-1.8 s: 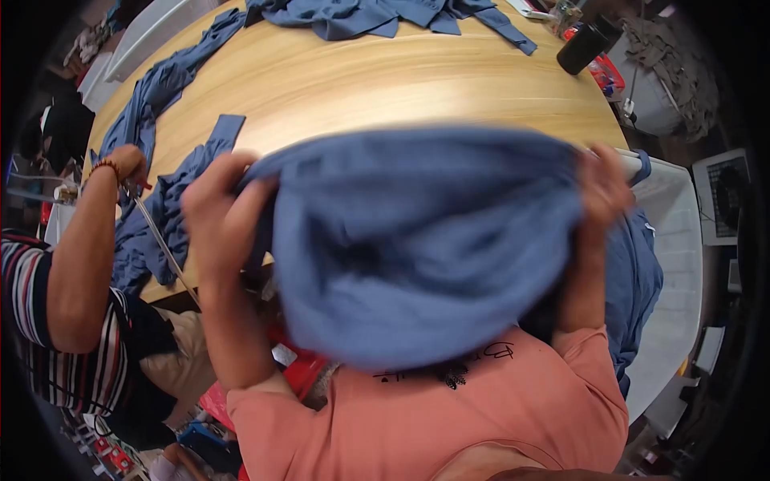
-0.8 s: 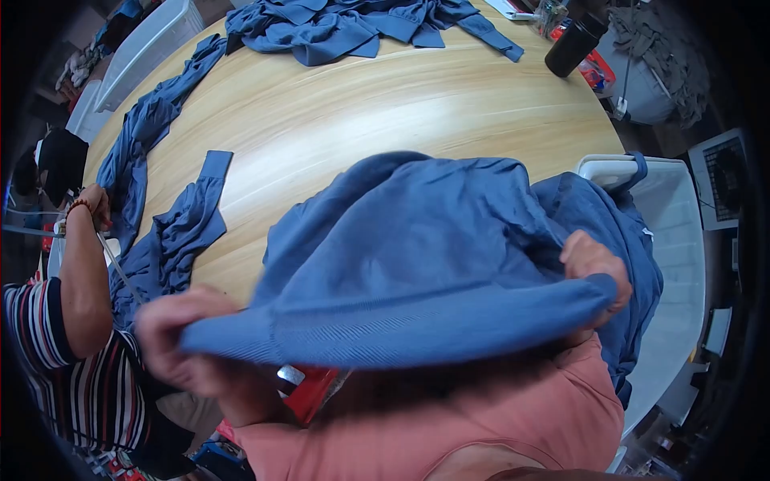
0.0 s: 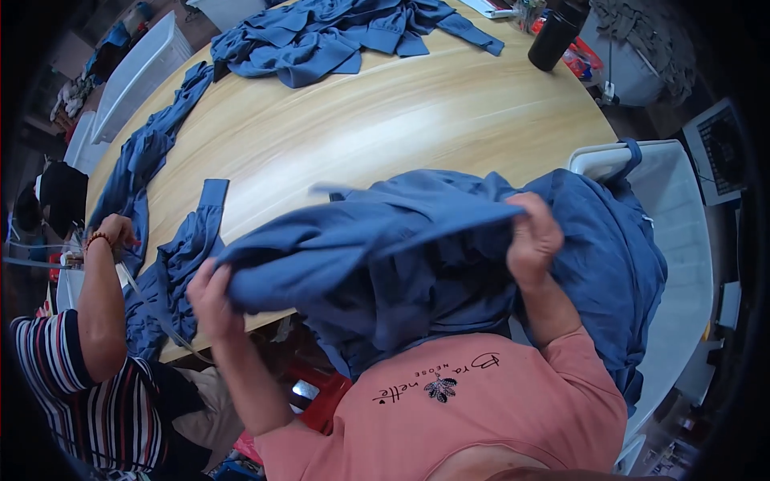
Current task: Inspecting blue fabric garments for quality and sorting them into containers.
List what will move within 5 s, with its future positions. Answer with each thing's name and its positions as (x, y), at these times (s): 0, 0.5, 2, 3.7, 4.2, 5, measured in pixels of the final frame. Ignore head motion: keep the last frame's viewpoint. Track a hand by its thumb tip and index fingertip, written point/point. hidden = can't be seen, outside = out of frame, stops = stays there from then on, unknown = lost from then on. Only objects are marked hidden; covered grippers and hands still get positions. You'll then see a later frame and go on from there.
blue shirt: (385, 247) (397, 245) (423, 234) (427, 246) (423, 239) (416, 246)
left hand: (229, 264)/(234, 261) (327, 287)/(328, 277) (396, 257)/(396, 255) (396, 252)/(397, 250) (389, 260)/(399, 254) (364, 240)/(359, 233)
right hand: (511, 210)/(506, 204) (424, 255)/(412, 239) (415, 279)/(410, 276) (410, 256)/(402, 246) (418, 263)/(417, 258) (405, 262)/(395, 252)

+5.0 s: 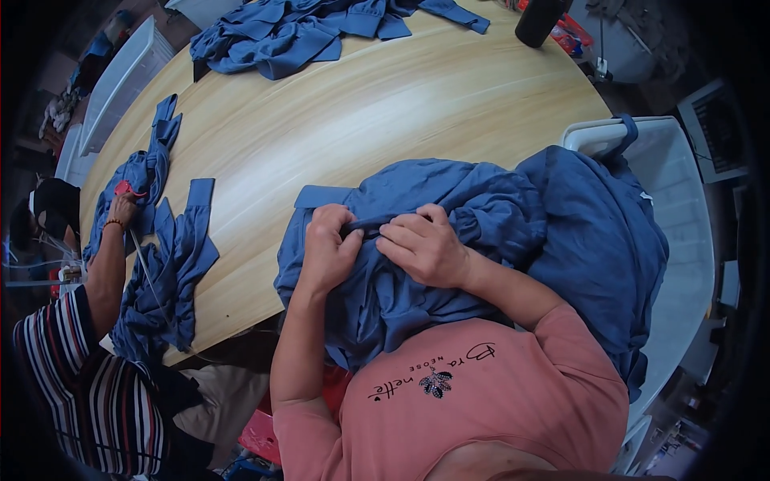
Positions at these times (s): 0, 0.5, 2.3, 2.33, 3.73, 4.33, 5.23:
blue shirt: (409, 234) (409, 228) (407, 237) (408, 236) (405, 240) (405, 237) (411, 250)
left hand: (355, 232)/(350, 224) (359, 239)/(355, 235) (367, 241)/(366, 239) (368, 242)/(368, 240) (353, 238)/(352, 240) (357, 244)/(362, 242) (354, 250)/(357, 245)
right hand: (398, 252)/(386, 243) (381, 261)/(370, 257) (385, 238)/(383, 235) (386, 238)/(384, 236) (374, 254)/(365, 248) (372, 258)/(364, 251) (369, 248)/(366, 240)

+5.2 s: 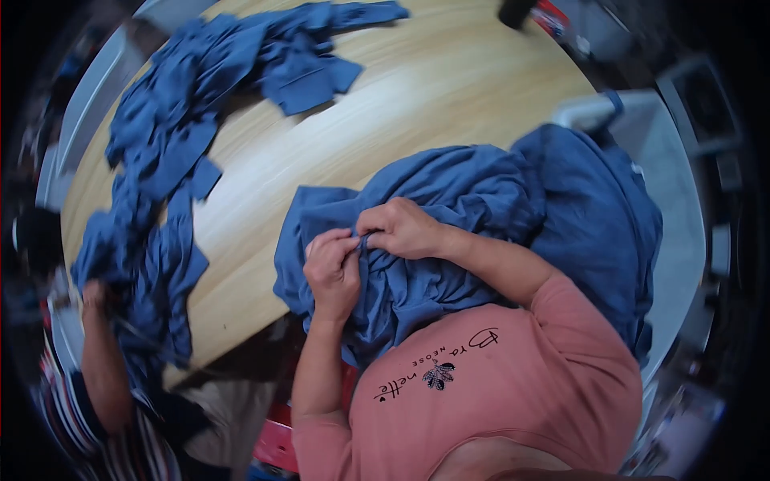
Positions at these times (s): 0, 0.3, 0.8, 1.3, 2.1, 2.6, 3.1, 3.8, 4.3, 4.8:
blue shirt: (409, 240) (437, 229) (463, 236) (456, 254) (489, 241) (499, 262) (480, 230) (470, 194) (501, 48) (728, 264)
pile of blue shirts: (590, 228) (590, 228) (590, 228) (611, 250) (612, 221) (616, 213) stops
blue shirt: hidden hidden hidden hidden hidden hidden hidden hidden (480, 278) (430, 271)
left hand: (350, 247)/(353, 241) (342, 249)/(350, 244) (374, 222)/(383, 198) (573, 248)/(596, 235) (602, 244)/(590, 209) (610, 237)/(628, 214) (431, 260)/(437, 185) (396, 229)/(338, 121) outside (707, 252)/(714, 235)
right hand: (365, 244)/(362, 235) (364, 248)/(367, 247) (410, 267)/(413, 244) (431, 285)/(434, 275) (487, 270)/(488, 272) (492, 277)/(499, 262) (495, 268)/(502, 261) (517, 211)/(526, 184) (508, 237)/(538, 193) (450, 264)/(449, 235)

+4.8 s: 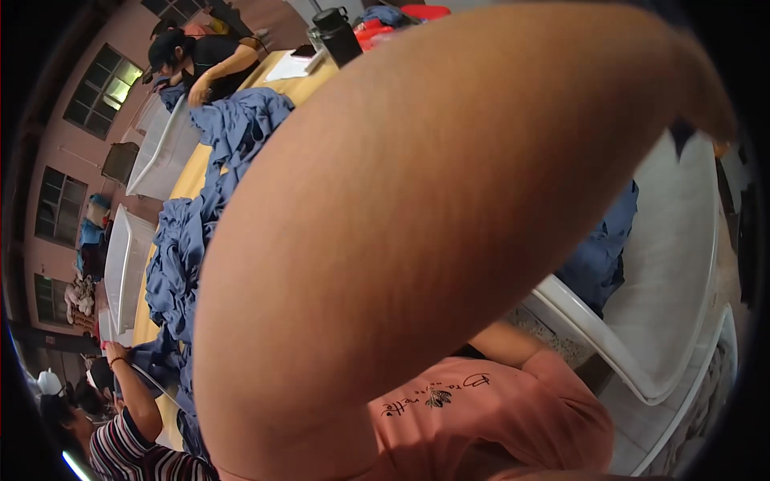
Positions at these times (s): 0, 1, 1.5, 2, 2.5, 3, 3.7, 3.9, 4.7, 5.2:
blue shirt: (323, 342) (317, 343) (297, 336) (312, 326) (323, 316) (354, 301) (364, 290) (356, 303) (325, 328) (324, 328)
left hand: (622, 153)/(625, 113) (239, 375)/(236, 370) (275, 357)/(266, 349) (291, 342)/(291, 334) (302, 340)/(299, 333) (291, 343)/(290, 344) (291, 345)/(296, 342) (292, 345)/(297, 343) (310, 345)/(308, 341) (310, 343)/(307, 338)
right hand: (392, 323)/(383, 299) (298, 314)/(286, 300) (299, 358)/(286, 354) (308, 345)/(299, 344) (314, 342)/(304, 339) (303, 358)/(303, 353) (297, 356)/(294, 350) (302, 359)/(297, 350) (317, 337)/(306, 339) (318, 336)/(311, 333)

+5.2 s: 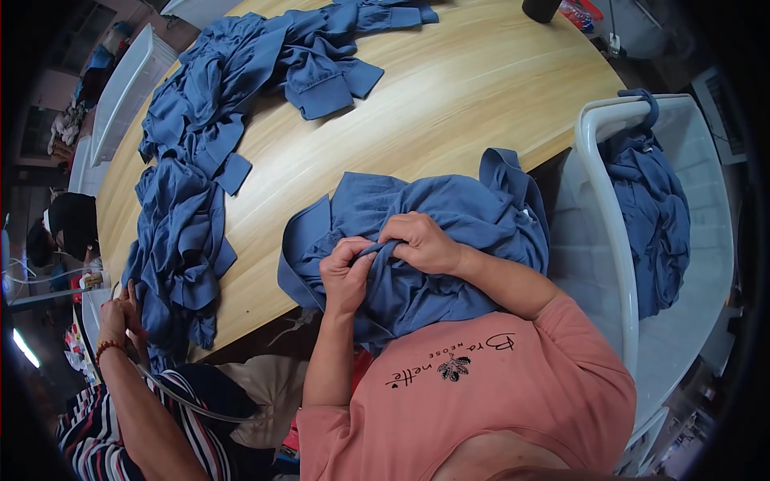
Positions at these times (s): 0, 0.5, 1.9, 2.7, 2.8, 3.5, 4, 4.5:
left hand: (374, 254)/(373, 247) (370, 236)/(372, 232) (371, 247)/(367, 244) (371, 249)/(372, 240) (371, 248)/(371, 237) (374, 248)/(370, 244) (372, 241)/(372, 238) (363, 230)/(354, 227)
right hand: (393, 250)/(386, 243) (397, 240)/(394, 233) (393, 262)/(382, 258) (384, 251)/(382, 248) (385, 245)/(380, 242) (390, 247)/(389, 243) (396, 247)/(392, 241) (407, 237)/(399, 233)

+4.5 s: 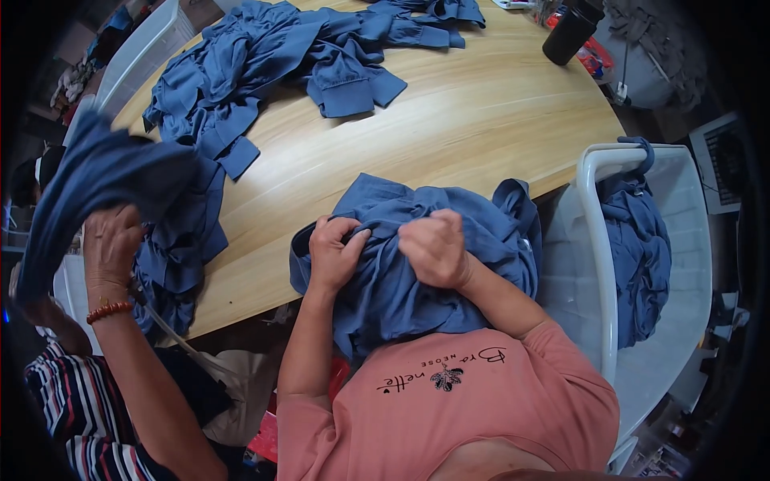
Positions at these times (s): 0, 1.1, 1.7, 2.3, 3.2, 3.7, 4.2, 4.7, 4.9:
blue shirt: (415, 259) (435, 282) (442, 283) (435, 275) (430, 271) (421, 274) (425, 274) (441, 264) (456, 272)
left hand: (365, 234)/(357, 230) (331, 329)/(343, 323) (392, 289)/(403, 273) (393, 281)/(394, 272) (400, 272)/(405, 272) (397, 278)/(396, 271) (400, 289)/(402, 283) (379, 286)/(383, 283) (379, 292)/(380, 287)
right hand: (411, 246)/(405, 241) (393, 279)/(379, 270) (414, 335)/(403, 332) (418, 297)/(411, 296) (413, 285)/(412, 286) (415, 275)/(407, 273) (420, 288)/(413, 280) (402, 288)/(398, 279) (397, 289)/(396, 281)

